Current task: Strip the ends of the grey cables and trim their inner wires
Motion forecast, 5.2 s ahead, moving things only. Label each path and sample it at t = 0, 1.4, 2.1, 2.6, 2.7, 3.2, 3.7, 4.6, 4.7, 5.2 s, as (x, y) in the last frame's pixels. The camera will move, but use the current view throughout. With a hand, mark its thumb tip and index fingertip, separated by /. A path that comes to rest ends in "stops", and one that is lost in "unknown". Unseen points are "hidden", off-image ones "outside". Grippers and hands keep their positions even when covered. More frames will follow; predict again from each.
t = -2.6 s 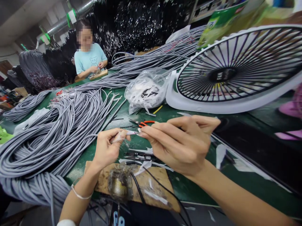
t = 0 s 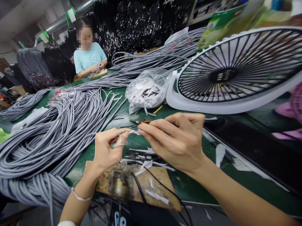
grey cable: (127, 132) (127, 139) (118, 131) (121, 126) (116, 124) (119, 128) (119, 129) (132, 135) (130, 134) (116, 127)
short black sleeve tube: hidden (149, 129) (152, 128) (156, 129) (155, 131) (151, 138) (149, 147) hidden hidden hidden
white cable wrapping strip: hidden (134, 138) (131, 132) (132, 132) (128, 131) (130, 132) (128, 134) (141, 127) (140, 126) hidden
left hand: (128, 134)/(133, 134) (132, 140)/(134, 140) (128, 130)/(127, 133) (122, 125)/(125, 123) (119, 123)/(119, 122) (125, 128)/(127, 124) (125, 132)/(128, 126) (133, 139)/(139, 136) (132, 138)/(139, 134) (123, 127)/(122, 121)
right hand: (139, 127)/(141, 128) (133, 134)/(138, 140) (136, 131)/(138, 138) (139, 126)/(142, 133) (134, 131)/(137, 138) (132, 129)/(133, 137) (131, 137)/(138, 150) (143, 120)/(145, 128) (142, 120)/(145, 127) (138, 149)/(136, 146)

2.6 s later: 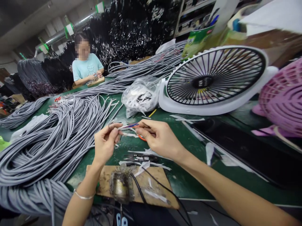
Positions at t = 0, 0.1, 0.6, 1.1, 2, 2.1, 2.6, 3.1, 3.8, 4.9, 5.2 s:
grey cable: (119, 129) (114, 127) (118, 131) (118, 132) (129, 137) (128, 136) (115, 130) (110, 130) (120, 132) (123, 138) (120, 133)
black metal snips: (143, 158) (143, 158) (143, 158) (143, 158) (143, 158) (143, 158) (137, 158) (134, 131) (137, 134) (144, 138) (146, 133)
short black sleeve tube: (150, 131) (149, 132) (146, 138) (144, 147) hidden hidden hidden hidden hidden hidden hidden
white cable wrapping strip: (129, 134) (125, 133) (127, 134) (126, 136) (137, 129) (136, 128) hidden hidden hidden hidden hidden
left hand: (119, 128)/(123, 126) (116, 126)/(117, 125) (123, 131)/(124, 127) (123, 134)/(125, 129) (130, 140)/(136, 137) (129, 139)/(135, 135) (121, 130)/(119, 124) (114, 130)/(113, 133) (119, 136)/(123, 139) (126, 140)/(129, 150) (123, 135)/(128, 132)
right hand: (135, 128)/(138, 135) (131, 133)/(134, 140) (129, 132)/(130, 139) (128, 138)/(135, 150) (138, 123)/(141, 130) (138, 123)/(141, 129) (136, 151)/(135, 148) (131, 133)/(128, 138) (131, 133)/(124, 136) (132, 132)/(128, 137) (132, 132)/(132, 132)

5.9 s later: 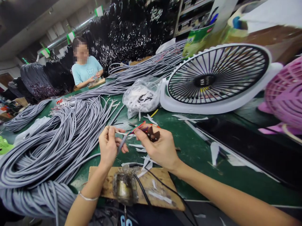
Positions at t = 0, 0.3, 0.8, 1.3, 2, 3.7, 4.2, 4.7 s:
grey cable: (116, 132) (123, 132) (115, 133) (122, 133) (111, 125) (86, 134) (77, 212) outside
orange-handled scissors: (143, 125) (143, 125) (143, 125) (143, 125) (149, 117) (142, 125) (140, 130) (137, 128)
black metal snips: (150, 133) (148, 136) (147, 131) (149, 132) hidden hidden (171, 158) (171, 158)
short black sleeve tube: hidden hidden (121, 126) (130, 126) (113, 115) hidden hidden hidden
left hand: (117, 127)/(119, 132) (131, 133)/(130, 132) (121, 129)/(118, 131) (128, 138)/(123, 132) (117, 126)/(113, 122) (85, 136)/(85, 134) unknown
right hand: (136, 130)/(141, 141) (133, 133)/(134, 142) (130, 133)/(131, 139) (143, 134)/(142, 132) (150, 121)/(149, 118) (138, 126)/(142, 126) (150, 132)/(147, 131) (163, 141)/(159, 140)

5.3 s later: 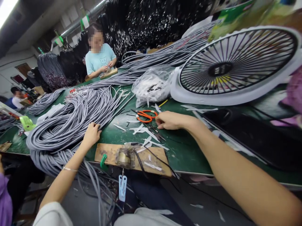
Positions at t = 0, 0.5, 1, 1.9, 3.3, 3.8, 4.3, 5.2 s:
grey cable: (98, 128) (52, 111) (106, 111) (137, 117) (133, 116) (129, 116) (130, 117) (131, 118)
short black sleeve tube: hidden hidden hidden (159, 103) (148, 122) stops
left hand: (100, 130)/(101, 128) (52, 115)/(53, 113) (105, 115)/(105, 111) (137, 119)/(142, 119) (134, 117)/(136, 118) (130, 116)/(131, 117) (132, 118)/(133, 117) (132, 119)/(132, 119)
right hand: (160, 127)/(161, 129) (161, 114)/(159, 115) (135, 113)/(135, 113) (143, 102)/(143, 110) (136, 116)/(135, 123) (138, 116)/(137, 121) (135, 116)/(136, 124) (135, 116)/(136, 124)

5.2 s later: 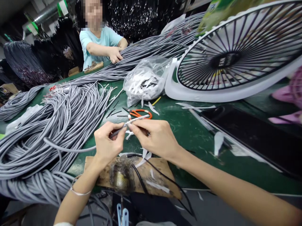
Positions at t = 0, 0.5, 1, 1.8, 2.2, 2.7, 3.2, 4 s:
grey cable: (124, 126) (111, 121) (121, 123) (120, 126) (112, 121) (116, 123) (118, 124) (119, 127)
left hand: (125, 128)/(126, 128) (115, 122)/(116, 125) (124, 124)/(121, 129) (119, 127)/(123, 125) (112, 124)/(117, 126) (116, 123)/(121, 130) (118, 124)/(121, 132) (119, 125)/(124, 124)
right hand: (130, 125)/(131, 133) (121, 151)/(120, 158) (127, 125)/(129, 135) (128, 124)/(125, 130) (114, 146)/(111, 148) (127, 123)/(125, 127) (125, 126)/(125, 134) (122, 131)/(121, 134)

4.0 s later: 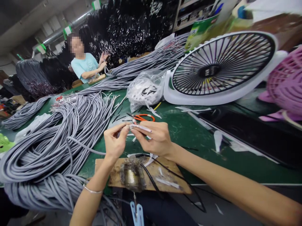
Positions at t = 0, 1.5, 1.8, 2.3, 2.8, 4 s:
grey cable: (128, 127) (129, 123) (130, 124) (119, 118) (126, 123) (131, 126)
short black sleeve tube: hidden hidden (150, 126) (146, 126) (148, 125) (148, 119)
left hand: (129, 125)/(133, 125) (129, 126)/(131, 124) (131, 128)/(133, 126) (124, 119)/(120, 119) (129, 122)/(126, 125) (133, 126)/(131, 132)
right hand: (132, 129)/(130, 134) (138, 122)/(138, 127) (134, 123)/(133, 129) (134, 122)/(134, 127) (134, 122)/(133, 128) (137, 116)/(135, 119)

